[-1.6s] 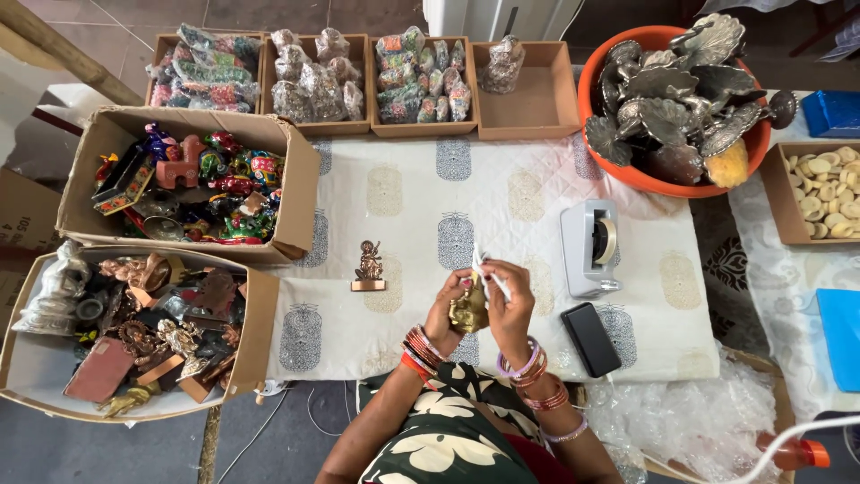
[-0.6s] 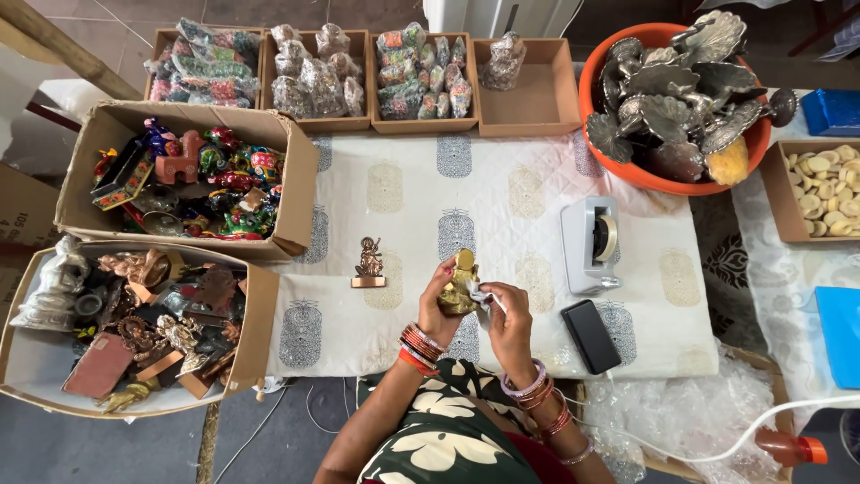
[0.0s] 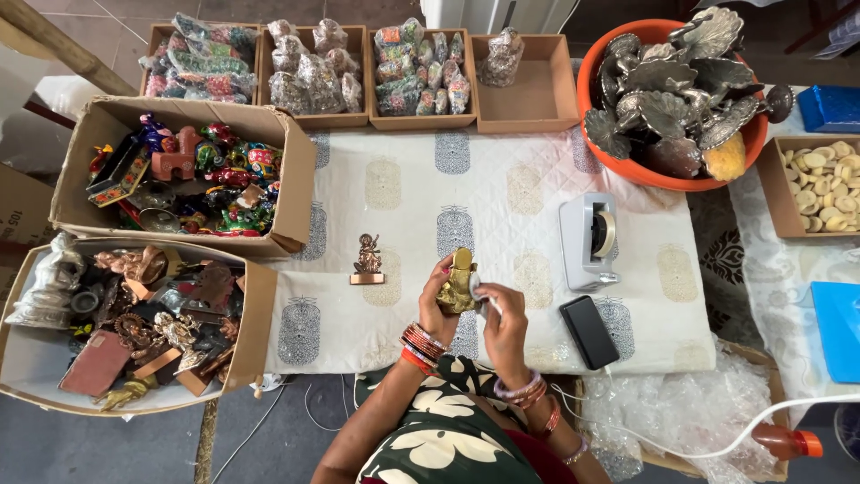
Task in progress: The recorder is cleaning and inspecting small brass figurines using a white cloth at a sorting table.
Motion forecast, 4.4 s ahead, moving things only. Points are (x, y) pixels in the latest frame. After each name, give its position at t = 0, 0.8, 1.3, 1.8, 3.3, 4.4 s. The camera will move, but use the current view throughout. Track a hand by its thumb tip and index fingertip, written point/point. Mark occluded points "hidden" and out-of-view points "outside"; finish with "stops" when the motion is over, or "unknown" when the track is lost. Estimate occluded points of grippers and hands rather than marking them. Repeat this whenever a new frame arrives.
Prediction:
white cloth: (478, 290) (456, 301) (462, 298) (468, 294) (463, 295) (470, 308)
right hand: (484, 301)/(480, 288) (468, 314)/(459, 310) (469, 317)/(459, 312) (473, 310)/(467, 303) (467, 313)/(463, 296) (469, 313)/(466, 294)

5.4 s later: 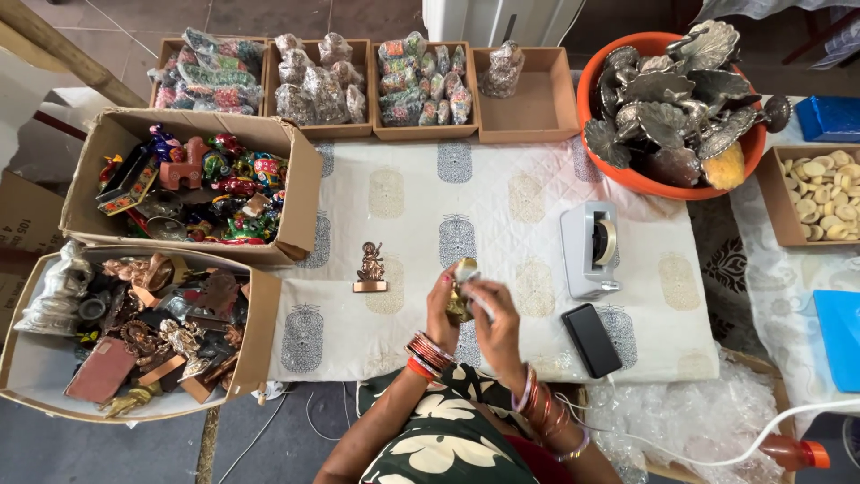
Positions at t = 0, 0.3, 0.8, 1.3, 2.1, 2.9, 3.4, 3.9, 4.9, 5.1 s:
small brass figurine: (460, 293) (464, 305) (456, 288) (453, 284) (470, 305) (465, 305) (460, 300) (460, 304) (447, 279) (463, 293)
white cloth: (469, 280) (472, 277) (467, 296) (466, 295) (488, 274) (488, 278) (486, 286) (472, 280) (464, 314) (466, 287)
left hand: (449, 278)/(462, 264) (449, 280)/(469, 278) (437, 274)/(456, 261) (435, 270)/(454, 256) (454, 281)/(472, 271) (451, 283)/(469, 275) (445, 279)/(464, 271) (447, 279)/(464, 273) (425, 260)/(447, 253) (445, 271)/(468, 270)
right hand: (472, 301)/(467, 286) (475, 290)/(469, 275) (468, 313)/(463, 296) (467, 319)/(461, 302) (492, 277)/(487, 263) (485, 298)/(479, 288) (480, 301)/(480, 283) (474, 300)/(468, 288) (467, 318)/(460, 308) (472, 302)/(463, 291)

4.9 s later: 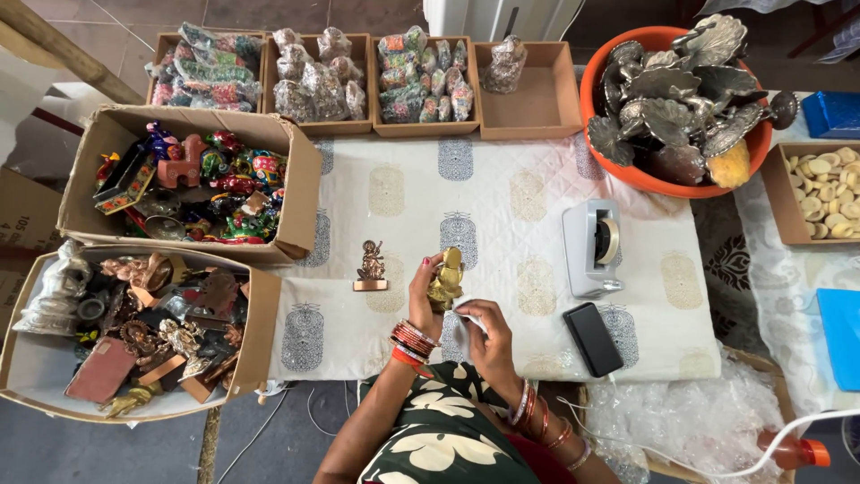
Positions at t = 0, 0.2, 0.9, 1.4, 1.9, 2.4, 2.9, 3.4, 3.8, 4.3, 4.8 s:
small brass figurine: (446, 280) (462, 293) (470, 295) (474, 295) (466, 287) (465, 293) (466, 295) (465, 297) (457, 294) stops
white cloth: (464, 315) (465, 288) (464, 287) (464, 289) (471, 290) (492, 296) (491, 289) (489, 284) (480, 294) (480, 295) (479, 308)
left hand: (425, 261)/(446, 254) (444, 272)/(468, 270) (450, 276)/(478, 283) (446, 273)/(480, 281) (443, 269)/(471, 268) (447, 273)/(465, 263) (451, 282)/(466, 266) (450, 283)/(463, 268) (440, 281)/(454, 264) stops
right hand: (466, 319)/(459, 309) (471, 303)/(462, 291) (466, 309)/(456, 298) (468, 308)/(456, 297) (468, 317)/(461, 305) (489, 301)/(488, 290) (495, 289)/(492, 278) (492, 290)/(488, 280) (485, 298)/(481, 290) (482, 304)/(478, 293) (478, 309)/(475, 299)

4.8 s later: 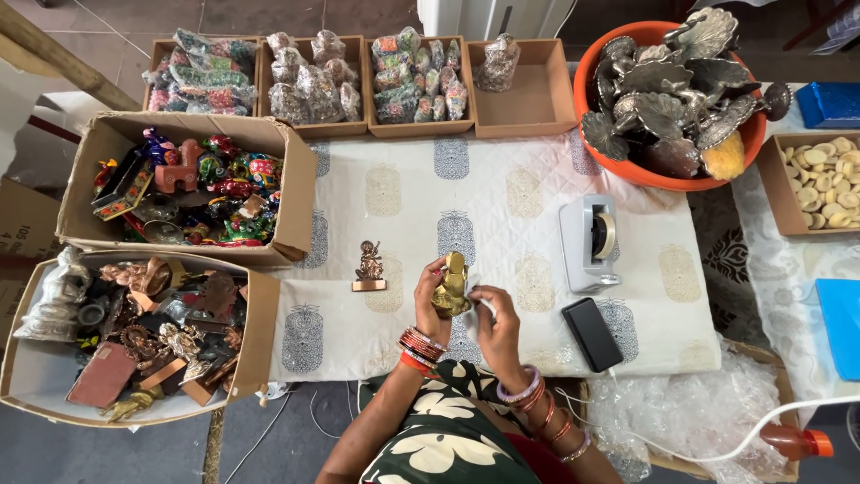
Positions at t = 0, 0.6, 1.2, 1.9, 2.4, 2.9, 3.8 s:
white cloth: (476, 304) (462, 321) (469, 310) (465, 294) (452, 295) (450, 293) (479, 309)
right hand: (475, 305)/(472, 295) (464, 321)/(459, 311) (473, 315)/(471, 305) (467, 310)/(463, 296) (458, 309)/(455, 297) (457, 312)/(450, 303) (477, 302)/(477, 290)

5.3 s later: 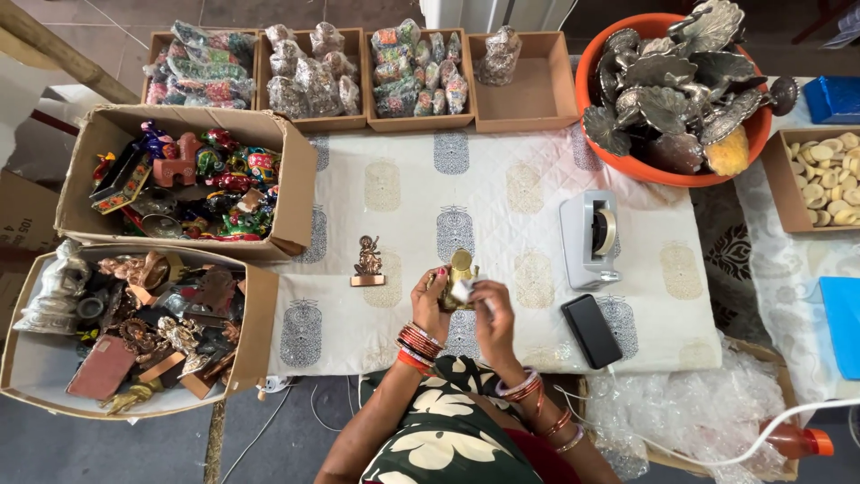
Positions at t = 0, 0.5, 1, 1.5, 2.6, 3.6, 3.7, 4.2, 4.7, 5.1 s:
white cloth: (465, 290) (467, 279) (477, 279) (474, 277) (451, 298) (460, 283) (474, 286) (474, 282) (473, 289) (473, 315)
right hand: (473, 297)/(468, 296) (477, 290)/(473, 284) (480, 291)/(475, 285) (477, 291)/(472, 283) (467, 306)/(456, 306) (474, 288)/(468, 283) (481, 287)/(476, 280) (479, 291)/(478, 281) (479, 291)/(478, 282) (477, 290)/(471, 281)

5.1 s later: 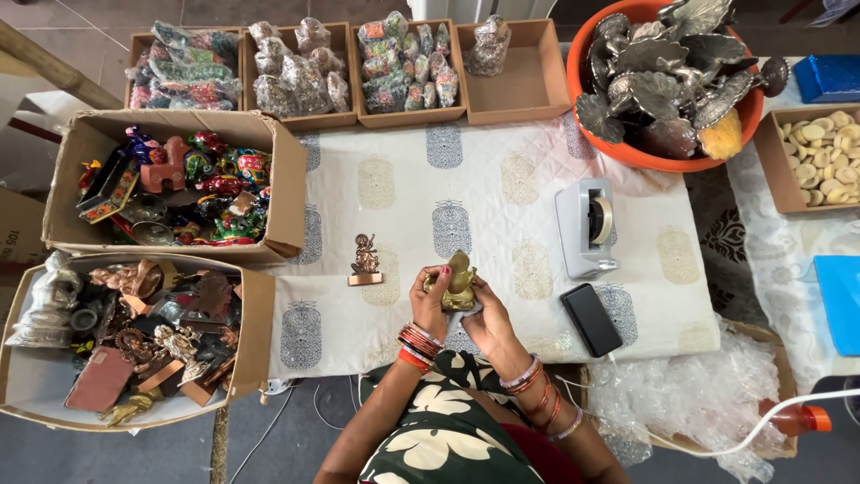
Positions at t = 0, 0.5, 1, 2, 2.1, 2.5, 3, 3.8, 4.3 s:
small brass figurine: (458, 282) (435, 284) (444, 287) (452, 294) (457, 297) (446, 279) (438, 283) (454, 300) (432, 322)
white cloth: (470, 309) (441, 279) (459, 276) (451, 277) (455, 269) (447, 277) (458, 284) (453, 273) (438, 299)
left hand: (444, 270)/(446, 270) (403, 269)/(450, 255) (426, 264)/(457, 258) (429, 267)/(469, 268) (438, 267)/(469, 281) (426, 262)/(460, 259) (419, 260)/(454, 256) (439, 270)/(462, 275) (439, 291)/(446, 290)
right hand: (475, 284)/(468, 276) (450, 297)/(440, 288) (467, 294)/(453, 287) (464, 285)/(450, 272) (473, 282)/(456, 264) (450, 301)/(438, 286) (458, 309)/(449, 289) (462, 279)/(454, 264) (526, 324)/(527, 307)

